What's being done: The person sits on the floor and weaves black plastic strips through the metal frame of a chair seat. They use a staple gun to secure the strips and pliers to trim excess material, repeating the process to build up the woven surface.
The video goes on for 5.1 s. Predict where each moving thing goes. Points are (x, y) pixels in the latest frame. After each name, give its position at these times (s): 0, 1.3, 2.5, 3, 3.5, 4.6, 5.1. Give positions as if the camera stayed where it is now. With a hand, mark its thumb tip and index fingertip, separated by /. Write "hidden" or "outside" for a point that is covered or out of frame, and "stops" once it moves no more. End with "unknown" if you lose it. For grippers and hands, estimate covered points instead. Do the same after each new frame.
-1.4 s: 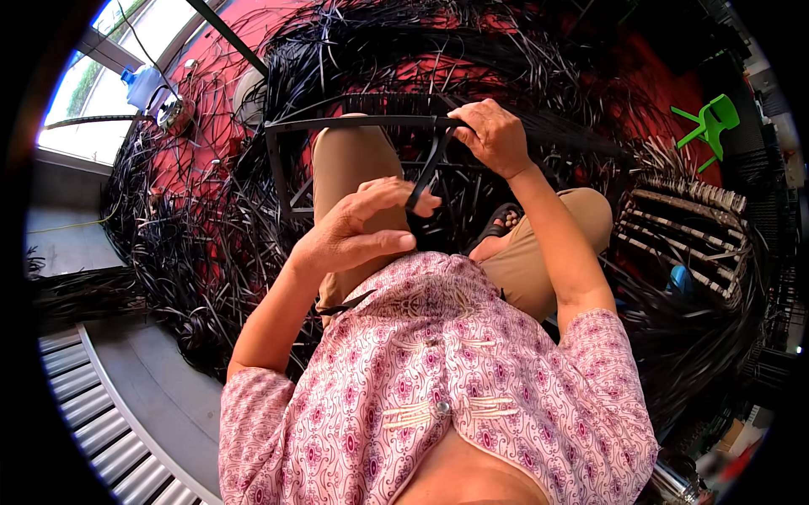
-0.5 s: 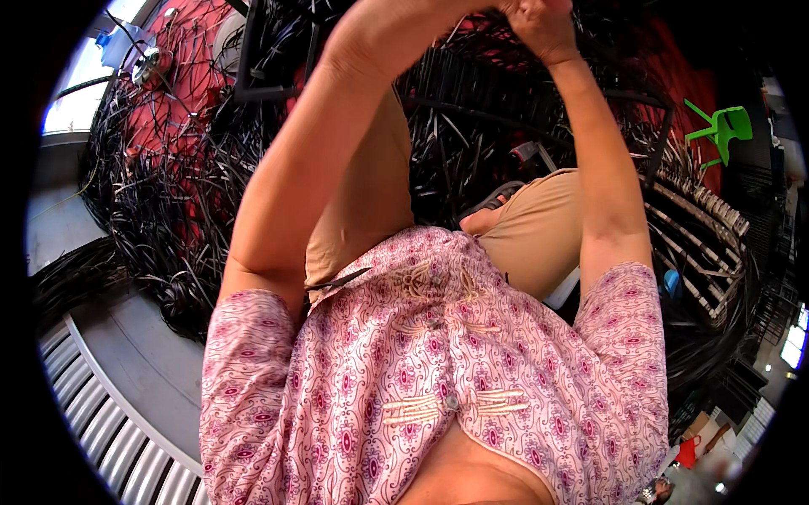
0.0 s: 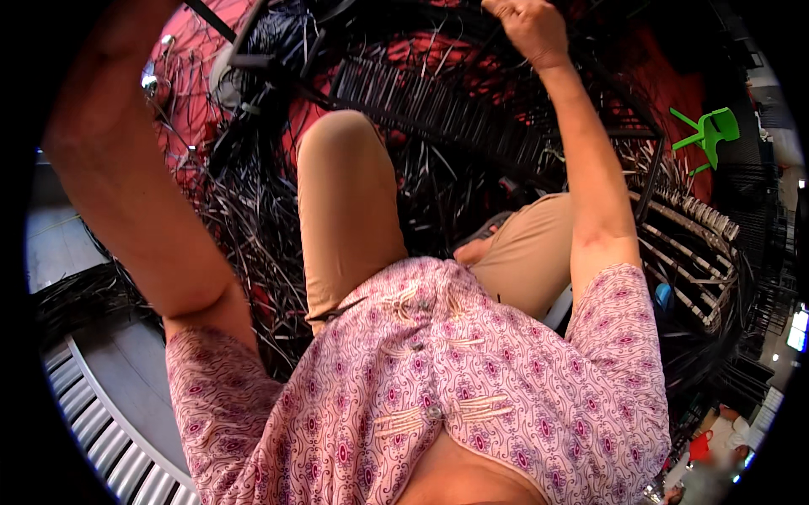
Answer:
black metal chair frame: (461, 82) (427, 110) (418, 120) (415, 127) stops
long black plastic strip: hidden (427, 52) (426, 103) (425, 121) (413, 119) stops
left hand: outside (424, 125)/(424, 108) (428, 138)/(433, 121) (427, 156)/(427, 152) (427, 155)/(430, 149) (432, 158)/(436, 155) (435, 157)/(436, 153)
right hand: outside (435, 88)/(436, 94) (431, 132)/(438, 136) (451, 119)/(459, 117) (453, 155)/(467, 131) (460, 166)/(472, 138) (473, 140)/(466, 128)

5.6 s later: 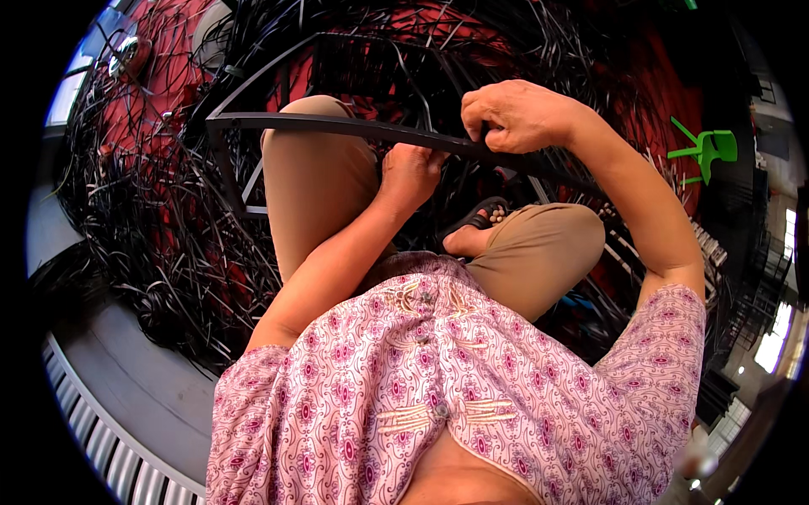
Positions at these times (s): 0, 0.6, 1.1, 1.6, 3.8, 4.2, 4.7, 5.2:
black metal chair frame: (417, 114) (403, 112) (410, 116) (423, 121) (443, 141) (461, 139) (499, 139) (502, 144)
long black plastic strip: (425, 107) (432, 116) (430, 116) (428, 112) (382, 241) hidden hidden hidden
right hand: (497, 137)/(483, 135) (485, 145)/(486, 142) (472, 135)/(474, 132) (483, 168)/(481, 143) (449, 117)/(467, 123) (451, 118)/(450, 115) (432, 112)/(440, 114) (287, 62)/(306, 69)

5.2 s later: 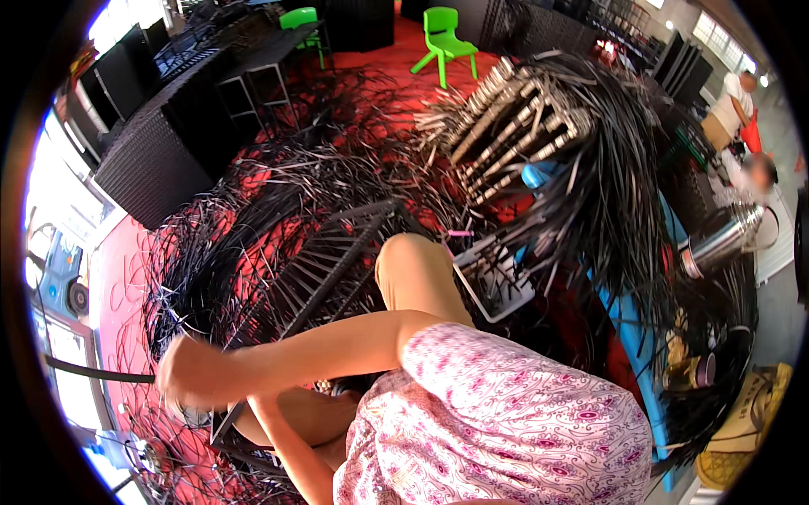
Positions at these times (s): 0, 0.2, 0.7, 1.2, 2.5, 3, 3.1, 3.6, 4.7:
black metal chair frame: (303, 303) (314, 296) (313, 297) (318, 293) (304, 311) (278, 335) (276, 341) (269, 348) (280, 338)
long black plastic strip: hidden hidden hidden hidden (328, 423) (229, 379) (238, 391) (273, 405) (242, 408)
short black plastic strip: hidden hidden hidden (619, 166) (602, 78) (233, 327) (235, 346) (292, 329) (266, 331)
left hand: (277, 354)/(272, 352) (273, 353)/(268, 360) (271, 352)/(265, 357) (270, 353)/(266, 365) (285, 350)/(276, 353) (291, 349)/(253, 332) (292, 349)/(252, 329) (289, 347)/(280, 344) (288, 349)/(262, 333)
right hand: (187, 396)/(190, 393) (233, 484)/(231, 476) (536, 158)/(536, 158) (627, 154)/(629, 148) (614, 63)/(612, 59) (244, 314)/(240, 317) (258, 320)/(257, 325) (325, 303)/(321, 297) (501, 286)/(505, 292)

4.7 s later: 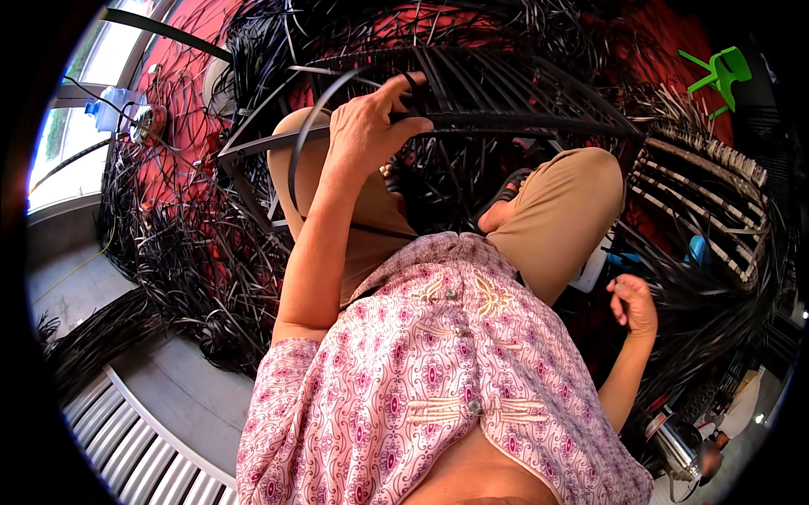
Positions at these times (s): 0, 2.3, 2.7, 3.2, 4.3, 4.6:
black metal chair frame: (430, 107) (482, 121) (496, 98) (475, 93) (422, 98) (414, 125)
long black plastic strip: (301, 139) (317, 219) (253, 132) (190, 122) (376, 247) (393, 274)
short black plastic strip: (423, 86) (417, 115) hidden hidden (428, 95) (424, 116)
gray and red staple gun: hidden hidden (542, 153) (542, 153) (711, 139) (693, 103)
left hand: (429, 126)/(413, 82) (415, 162)/(414, 147) (384, 112)/(382, 107) (351, 93)/(354, 88) (435, 165)/(433, 156) (436, 177)/(434, 170)
right hand: (617, 284)/(611, 289) (690, 137)/(697, 130) (600, 199)/(604, 196) (545, 175)/(547, 170) (700, 159)/(705, 152) (739, 170)/(722, 136)

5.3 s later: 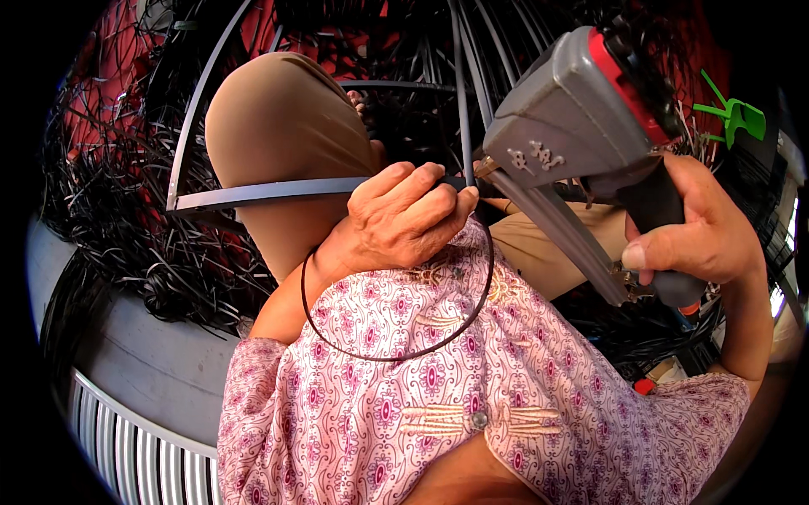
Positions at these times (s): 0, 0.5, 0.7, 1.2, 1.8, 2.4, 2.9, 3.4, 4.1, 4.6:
black metal chair frame: (430, 107) (422, 109) (422, 111) (422, 111) (424, 111) (516, 114) (553, 120) (560, 73) (504, 59) outside
long black plastic strip: (398, 359) (400, 361) (400, 361) (401, 358) (398, 362) (388, 316) (371, 266) (249, 237) outside hidden
short black plastic strip: (464, 114) (463, 112) (463, 113) (463, 114) (463, 111) (486, 95) (509, 105) (547, 51) hidden hidden
gray and red staple gun: (588, 158) (571, 157) (570, 159) (565, 152) (572, 151) (703, 232) (613, 210) (599, 178) (579, 139) (579, 139)
left hand: (453, 205)/(468, 192) (462, 201)/(469, 192) (460, 200)/(470, 193) (457, 199)/(470, 196) (456, 205)/(470, 198) (459, 192)/(463, 184) (463, 181)/(466, 176) (494, 120)/(486, 104) outside outside
right hand: (632, 259)/(602, 175) (623, 253)/(594, 178) (622, 255)/(593, 184) (627, 248)/(596, 182) (630, 245)/(607, 184) (710, 248)/(703, 234) (625, 167)/(617, 165) (554, 149)/(551, 151) (479, 65)/(500, 22) (440, 206)/(441, 199)

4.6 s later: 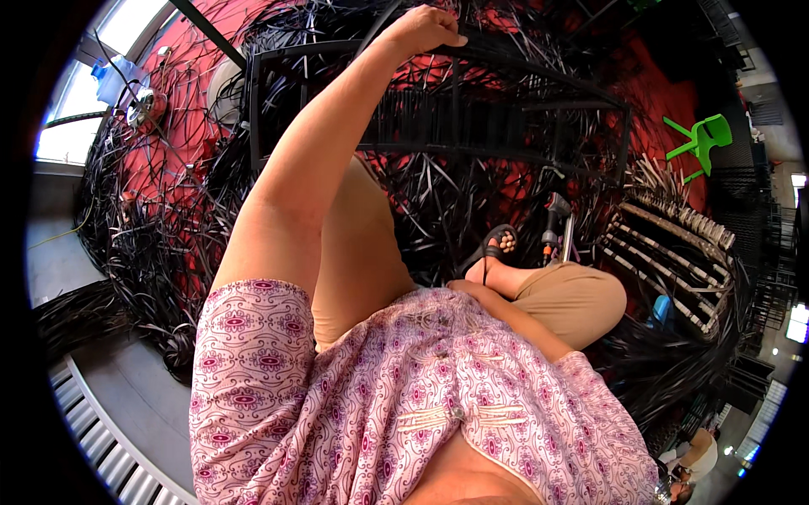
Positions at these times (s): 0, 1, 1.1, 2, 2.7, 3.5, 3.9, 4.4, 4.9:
black metal chair frame: (442, 101) (437, 121) (438, 121) (429, 133) (430, 107) (386, 64) outside (421, 83) (378, 240)
long black plastic strip: (377, 25) (401, 29) (402, 31) (205, 225) hidden hidden hidden (734, 40) (734, 40)
left hand: (463, 42)/(446, 41) (467, 64)/(451, 64) (466, 65)/(453, 62) unknown
right hand: (451, 299)/(452, 295) (464, 89)/(466, 71) (464, 89)/(466, 71) (458, 110)/(461, 93) (440, 76)/(461, 62) (472, 21)/(482, 12) unknown

